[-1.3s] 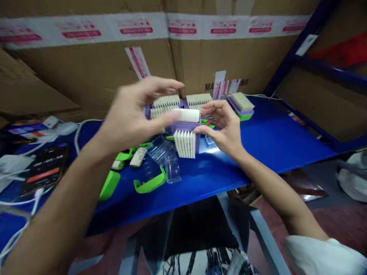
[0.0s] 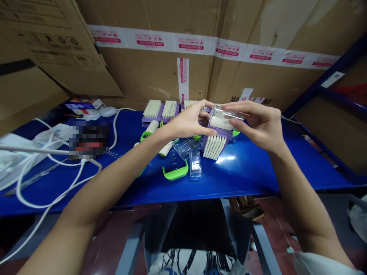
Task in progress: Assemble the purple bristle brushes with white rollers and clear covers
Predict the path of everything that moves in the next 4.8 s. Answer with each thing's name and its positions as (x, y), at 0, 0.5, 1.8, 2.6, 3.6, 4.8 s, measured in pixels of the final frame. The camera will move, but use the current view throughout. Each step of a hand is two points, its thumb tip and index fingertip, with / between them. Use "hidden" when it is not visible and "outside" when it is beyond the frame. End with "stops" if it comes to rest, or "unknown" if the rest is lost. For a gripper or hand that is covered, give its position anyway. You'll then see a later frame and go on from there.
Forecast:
purple bristle brush with white roller: (217, 140) (215, 141) (248, 125) (249, 120) stops
green plastic handle piece: (235, 133) (235, 133) (235, 133) (235, 133) (229, 129) (255, 101)
left hand: (216, 135)/(215, 110) (216, 142)/(218, 112) (209, 115)/(207, 105) (203, 108)/(202, 99) (200, 127)/(193, 110) (162, 126)/(161, 121)
right hand: (226, 125)/(223, 109) (222, 126)/(214, 118) (239, 137)/(246, 116) unknown

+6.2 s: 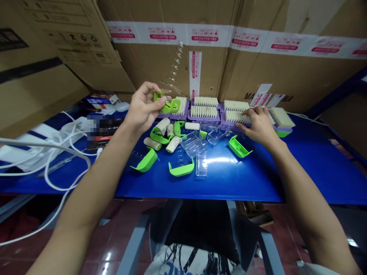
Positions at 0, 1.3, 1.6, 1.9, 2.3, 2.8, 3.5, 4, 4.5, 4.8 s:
green plastic handle with spring: (166, 103) (178, 117) (181, 120) (186, 122) (188, 128) (198, 127) (194, 134) (207, 127) (203, 131) (204, 132)
purple bristle brush: (236, 118) (271, 95) (260, 96) (249, 97) (249, 100) (227, 113) (210, 128) (222, 120) stops
left hand: (170, 99)/(160, 94) (188, 116)/(186, 101) (191, 122)/(189, 105) (199, 131)/(194, 111) (197, 134)/(193, 118) (212, 145)/(206, 125) (196, 145)/(199, 132) (207, 138)/(218, 116) (204, 140)/(215, 116) (205, 140)/(216, 118)
right hand: (236, 123)/(240, 114) (284, 89)/(268, 98) unknown

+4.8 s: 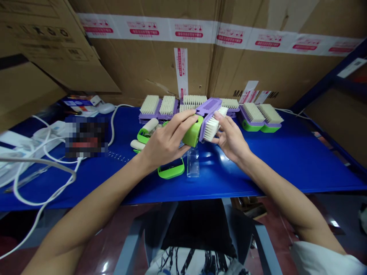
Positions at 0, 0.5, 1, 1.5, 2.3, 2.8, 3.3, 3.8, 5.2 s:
green plastic handle with spring: (193, 131) (190, 136) (190, 138) (188, 132) (200, 147) (201, 139) (202, 130) (205, 142) (132, 127)
purple bristle brush: (210, 119) (209, 121) (207, 123) (204, 114) (199, 115) (199, 112) (200, 105) (190, 119) (128, 96)
left hand: (194, 139)/(202, 117) (198, 145)/(199, 128) (199, 147)/(199, 129) (203, 152)/(193, 123) (195, 165)/(186, 94) (196, 158)/(185, 96) (184, 136)/(163, 84) (188, 147)/(162, 87) (95, 68)/(114, 64)
right hand: (211, 114)/(214, 114) (211, 117)/(214, 116) (206, 122)/(212, 116) (193, 154)/(216, 95) (198, 159)/(203, 104) (198, 149)/(203, 105) (209, 134)/(207, 117) (199, 148)/(205, 114) (190, 144)/(187, 144)

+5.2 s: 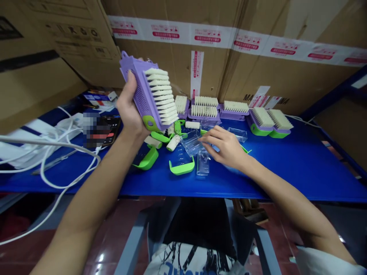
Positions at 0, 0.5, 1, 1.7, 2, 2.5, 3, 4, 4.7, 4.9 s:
green plastic handle with spring: (150, 123) (157, 127) hidden hidden hidden hidden hidden hidden hidden hidden
purple bristle brush: (150, 94) (168, 105) (182, 124) (195, 144) (195, 145) (199, 142) (201, 140) (222, 138) (237, 154) (235, 155)
white roller: (193, 125) hidden hidden (221, 105) (222, 114) (224, 112) (226, 108) (246, 101) (253, 131) (250, 132)
left hand: (127, 67)/(142, 64) (150, 77)/(174, 82) (182, 121)/(186, 92) (196, 142)/(198, 111) (205, 140)/(202, 111) (205, 149)/(201, 106) (203, 147)/(201, 101) (241, 145)/(221, 97) (248, 151)/(237, 124) (253, 135)/(250, 122)
right hand: (203, 143)/(198, 143) (186, 119)/(182, 119) (190, 118)/(186, 113) (211, 107)/(205, 99) (212, 120)/(209, 111) (205, 117)/(207, 113) (210, 112)/(206, 104) (235, 95)/(223, 96) (241, 134)/(251, 125) (240, 135)/(242, 124)

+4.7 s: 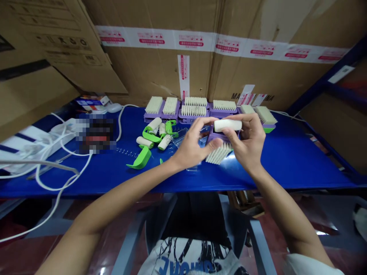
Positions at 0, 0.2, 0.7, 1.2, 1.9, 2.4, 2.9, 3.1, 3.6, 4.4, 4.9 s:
white roller: (228, 125) (224, 126) (223, 124) (221, 122) (221, 125) (219, 127) (220, 126) (220, 126) (218, 128) stops
left hand: (226, 144)/(219, 121) (228, 129)/(227, 118) (225, 131)/(236, 122) (226, 131)/(233, 122) (218, 129)/(228, 126) (219, 131)/(225, 132) (220, 130)/(227, 132) (220, 130)/(227, 132) (216, 128)/(226, 131) (224, 129)/(228, 135) (223, 129)/(227, 133)
right hand: (221, 129)/(230, 121) (220, 130)/(222, 120) (230, 133)/(228, 116) (230, 136)/(227, 135) (224, 140)/(221, 136) (224, 140)/(228, 131) (226, 139)/(223, 136) (229, 140)/(220, 134) (222, 143)/(229, 130) (219, 142)/(230, 132) (220, 141)/(231, 127)

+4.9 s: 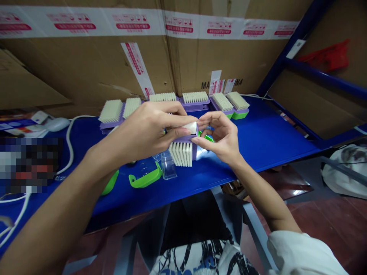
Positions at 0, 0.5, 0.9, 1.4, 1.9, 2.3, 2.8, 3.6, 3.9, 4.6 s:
green plastic handle piece: (206, 137) (206, 137) (208, 136) (214, 138) stops
purple bristle brush: (183, 149) (186, 142) (181, 140) (176, 142) (180, 144) (181, 147) (183, 148) (180, 142) (178, 144) (176, 137)
white roller: (186, 128) (186, 121) (178, 119) (176, 121) (180, 123) (181, 125) (191, 135) (178, 123) (174, 124) (170, 115)
clear plastic cover: hidden hidden (205, 125) (205, 125) (203, 100) (196, 88) (173, 120) (167, 123) (167, 124) (169, 116)
left hand: (188, 127)/(196, 130) (175, 130)/(186, 114) (172, 132)/(179, 110) (168, 132)/(170, 115) (171, 138)/(160, 121) (174, 139)/(169, 126) (184, 151)/(180, 133) (175, 140)/(163, 112) (175, 139)/(162, 109) (163, 132)/(153, 109)
right hand: (188, 142)/(200, 122) (199, 132)/(205, 115) (212, 139)/(211, 135) (221, 131)/(215, 128) (204, 111)/(207, 97) (195, 107)/(208, 72) (197, 133)/(170, 108) (172, 127)/(164, 118) (174, 130)/(167, 119) (196, 111)/(193, 94)

